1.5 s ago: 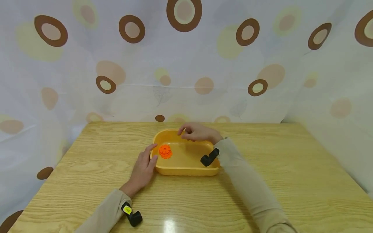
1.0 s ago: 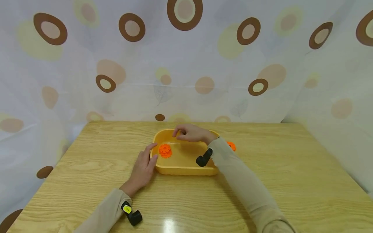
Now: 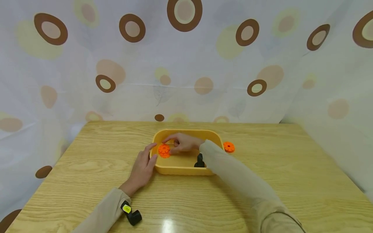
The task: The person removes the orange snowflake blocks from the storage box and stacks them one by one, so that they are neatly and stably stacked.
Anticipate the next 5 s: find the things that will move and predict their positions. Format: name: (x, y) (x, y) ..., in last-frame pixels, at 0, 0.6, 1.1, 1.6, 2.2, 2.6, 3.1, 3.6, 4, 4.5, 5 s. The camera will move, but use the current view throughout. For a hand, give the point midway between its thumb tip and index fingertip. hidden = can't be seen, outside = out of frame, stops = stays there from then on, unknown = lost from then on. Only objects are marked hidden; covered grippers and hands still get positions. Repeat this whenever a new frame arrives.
orange snowflake block: (164, 149) (164, 149) (165, 150) (167, 152) (169, 148) (170, 145) (170, 142) (174, 137) (185, 133) (200, 132) (214, 133)
right hand: (171, 147) (170, 148) (172, 149) (173, 150) (175, 147) (175, 145) (176, 141) (180, 137) (190, 133) (205, 132) (218, 133)

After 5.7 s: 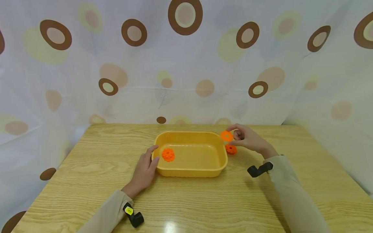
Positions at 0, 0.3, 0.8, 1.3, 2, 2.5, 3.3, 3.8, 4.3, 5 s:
orange snowflake block: (227, 136) (231, 137) (233, 143) (231, 147) stops
right hand: (230, 137) (234, 138) (237, 143) (234, 147) (234, 147) (234, 146) (228, 140) (222, 136) (209, 137) (196, 138)

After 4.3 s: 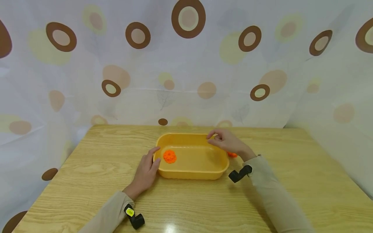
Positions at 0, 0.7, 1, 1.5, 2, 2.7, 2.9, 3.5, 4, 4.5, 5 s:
right hand: (211, 139) (198, 140) (192, 139) (179, 145) (175, 152) (174, 154) (174, 154) (175, 153) (174, 153) (176, 154) (175, 148)

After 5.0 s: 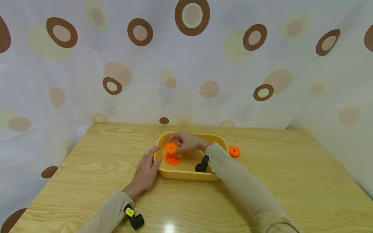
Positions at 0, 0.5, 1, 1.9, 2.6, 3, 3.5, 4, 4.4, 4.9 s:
orange snowflake block: (171, 148) (177, 138) (193, 133) (228, 136) (236, 146) (235, 149) stops
right hand: (177, 147) (182, 139) (197, 134) (231, 137) (238, 146) (237, 149) (238, 149) (234, 141) (223, 135) (205, 133)

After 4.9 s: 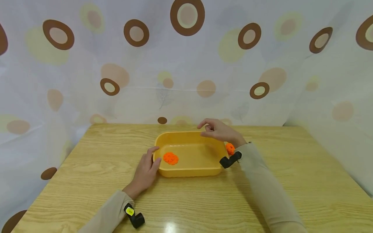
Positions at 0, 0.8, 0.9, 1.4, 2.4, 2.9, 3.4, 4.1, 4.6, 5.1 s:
orange snowflake block: (169, 157) (169, 157) (169, 157) (169, 157) (169, 157) (169, 157) (170, 157) (170, 154) (170, 149) (175, 140)
right hand: (203, 131) (186, 139) (183, 142) (176, 146) (175, 154) (175, 155) (176, 155) (175, 152) (175, 148) (181, 140)

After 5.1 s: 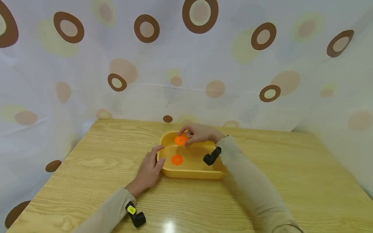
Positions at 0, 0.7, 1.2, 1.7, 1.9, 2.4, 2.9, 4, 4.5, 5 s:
orange snowflake block: (181, 140) (198, 135) (212, 134) (223, 138) (227, 138) (233, 141) (237, 145) (238, 150) stops
right hand: (186, 140) (202, 134) (215, 134) (226, 138) (229, 139) (236, 141) (240, 145) (241, 149) (241, 148) (238, 142)

